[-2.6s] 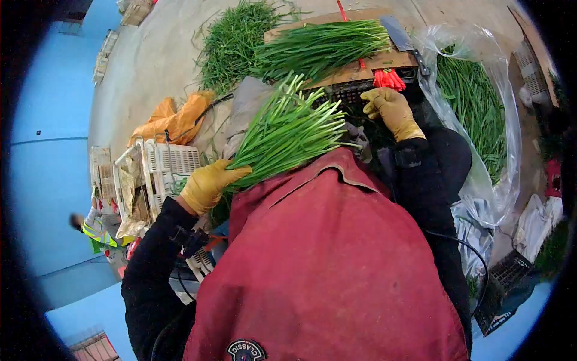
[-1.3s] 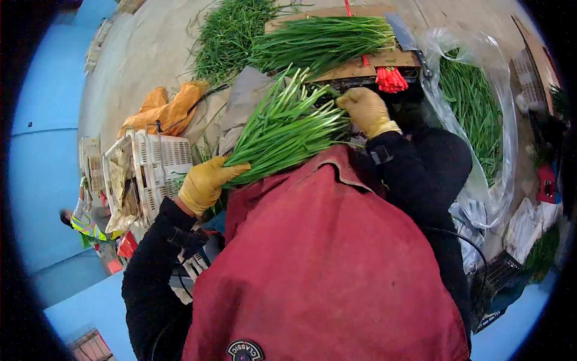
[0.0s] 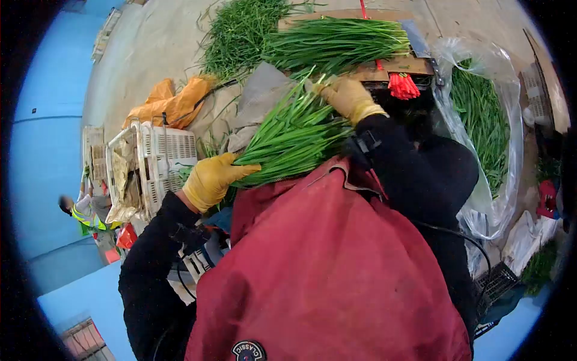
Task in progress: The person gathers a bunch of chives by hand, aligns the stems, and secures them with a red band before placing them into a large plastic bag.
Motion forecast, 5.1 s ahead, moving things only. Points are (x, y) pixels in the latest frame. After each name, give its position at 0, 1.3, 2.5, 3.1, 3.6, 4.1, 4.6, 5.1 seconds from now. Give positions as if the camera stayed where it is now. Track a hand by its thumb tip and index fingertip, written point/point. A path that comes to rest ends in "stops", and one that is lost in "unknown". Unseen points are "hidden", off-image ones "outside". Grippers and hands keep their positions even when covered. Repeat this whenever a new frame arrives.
left hand: (231, 176)/(257, 168) (231, 178)/(253, 172) (227, 178)/(249, 171) (228, 181)/(251, 172) (228, 183)/(249, 171) (238, 193)/(249, 173) stops
right hand: (315, 89)/(330, 92) (333, 115)/(340, 103) (345, 101)/(339, 100) (343, 122)/(349, 117) (382, 128)/(385, 126) (377, 129)/(372, 127) (349, 137)/(345, 125) (336, 127)/(338, 119)

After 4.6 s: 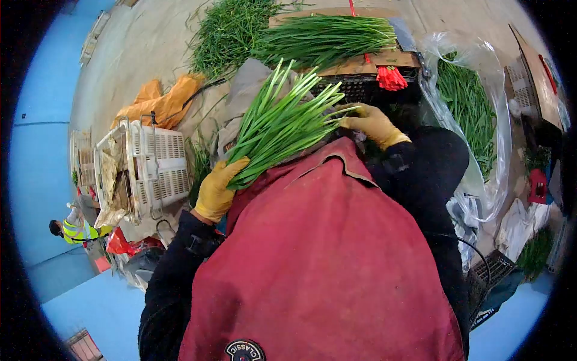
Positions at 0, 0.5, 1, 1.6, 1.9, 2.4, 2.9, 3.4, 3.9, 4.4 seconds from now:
bunch of green chives: (279, 126) (281, 125) (280, 124) (277, 131) (266, 143) (289, 123) (315, 122) (315, 123) (314, 128) (320, 134)
left hand: (234, 183)/(245, 161) (233, 180)/(246, 160) (231, 184)/(245, 161) (237, 226)/(253, 186) (211, 114)/(214, 108) (286, 130)/(288, 112) (330, 142)/(341, 120) (335, 136)/(340, 103) (327, 138)/(319, 101) (331, 150)/(338, 115)
right hand: (342, 122)/(337, 113) (329, 113)/(330, 105) (404, 98)/(404, 94) (321, 101)/(322, 108) (316, 80)/(309, 84) (310, 71)/(297, 66) (333, 68)/(328, 56) (332, 92)/(327, 59) (337, 87)/(342, 80) (332, 115)/(324, 110)

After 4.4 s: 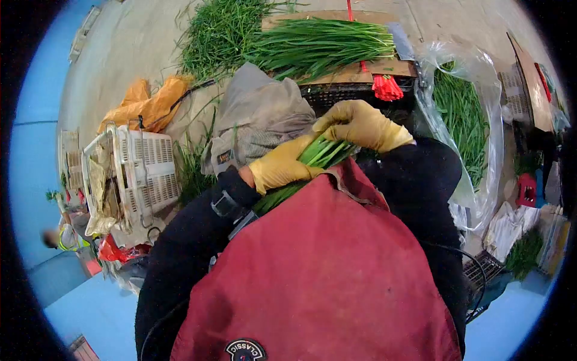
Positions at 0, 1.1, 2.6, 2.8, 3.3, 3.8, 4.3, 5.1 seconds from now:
bunch of green chives: (317, 155) (302, 148) (301, 147) (310, 143) stops
left hand: (329, 174)/(336, 136) (303, 116)/(327, 126) (305, 119)/(324, 125) (320, 165)/(332, 142) (320, 167)/(331, 147) (316, 170)/(329, 148) (310, 168)/(325, 146) (312, 166)/(327, 147)
right hand: (331, 136)/(322, 129) (395, 93)/(371, 96) (332, 126)/(323, 108) (334, 128)/(326, 112) (333, 113)/(328, 102) (336, 113)/(331, 108) (354, 121)/(346, 118) (346, 121)/(344, 120)

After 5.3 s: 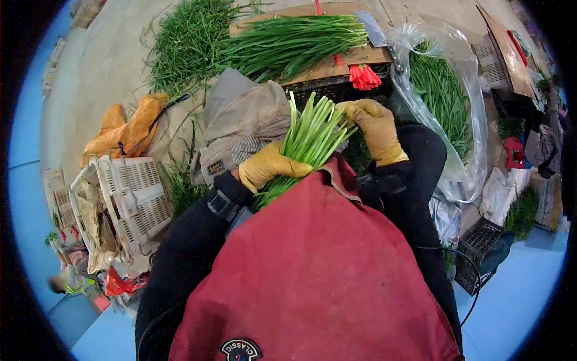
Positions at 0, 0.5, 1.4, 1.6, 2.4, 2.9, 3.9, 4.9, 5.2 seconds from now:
bunch of green chives: (307, 144) (311, 145) (314, 150) (315, 147) (380, 125) (417, 96) (327, 25) (332, 21) hidden
left hand: (311, 172)/(323, 147) (318, 172)/(325, 148) (321, 181)/(327, 153) (321, 178)/(327, 149) (304, 154)/(313, 142) (390, 122)/(387, 45) (333, 37)/(331, 13) (334, 37)/(332, 7) (327, 51)/(334, 18)
right hand: (349, 108)/(343, 107) (366, 108)/(359, 100) (343, 124)/(341, 120) (372, 107)/(368, 101) (492, 94)/(482, 79) (489, 93)/(484, 80) (441, 37)/(435, 29) (350, 33)/(351, 33) (355, 34)/(355, 35)

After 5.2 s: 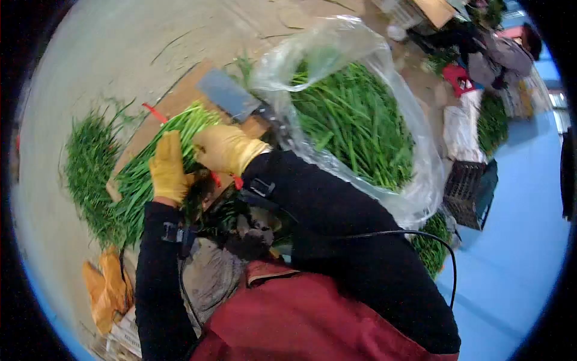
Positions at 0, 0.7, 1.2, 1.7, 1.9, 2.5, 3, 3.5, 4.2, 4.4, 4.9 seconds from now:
bunch of green chives: hidden hidden hidden hidden hidden hidden (390, 137) (387, 148) (456, 149) (476, 156) (464, 206)
left hand: (195, 173)/(175, 132) (197, 171)/(173, 123) (203, 184)/(174, 141) (215, 198)/(181, 155) (224, 203)/(191, 159) (233, 234)/(201, 189) (243, 238)/(219, 200) (250, 242)/(224, 201) (253, 257)/(225, 210) (255, 258)/(231, 213) (359, 298)/(362, 245)
right hand: (201, 155)/(205, 149) (389, 188)/(400, 173) (387, 190)/(394, 181) (405, 183)/(410, 168) (403, 179)/(411, 163) (389, 179)/(397, 166) (420, 168)/(418, 156) (401, 176)/(398, 169) (461, 196)/(458, 187) (478, 209)/(474, 201) (448, 286)/(454, 258)

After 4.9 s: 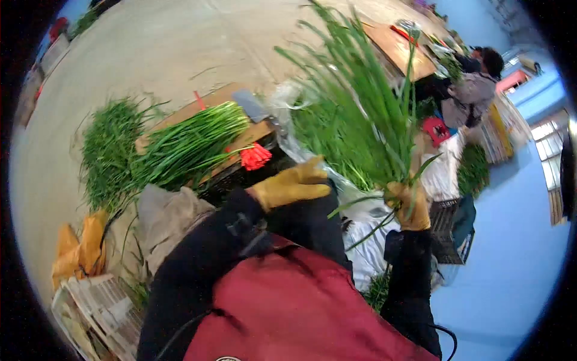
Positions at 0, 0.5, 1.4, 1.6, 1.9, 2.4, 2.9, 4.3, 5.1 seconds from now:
bunch of green chives: (374, 117) (226, 164) (211, 194) (183, 205) (156, 231) (150, 245) (155, 252) (170, 247) (166, 245)
left hand: (322, 191)/(324, 162) (215, 161)/(239, 139) (243, 191)/(240, 178) (176, 191)/(182, 178) (90, 221)/(99, 213) (99, 260)/(108, 263) (110, 264)/(119, 264) (116, 253)/(128, 256) (112, 256)/(123, 255)
right hand: (393, 187)/(393, 172) (296, 225)/(286, 203) (239, 225)/(214, 171) (228, 243)/(205, 213) (229, 231)/(225, 223) (253, 221)/(247, 200) (194, 226)/(188, 219) (215, 223)/(215, 223) (208, 217)/(202, 216)

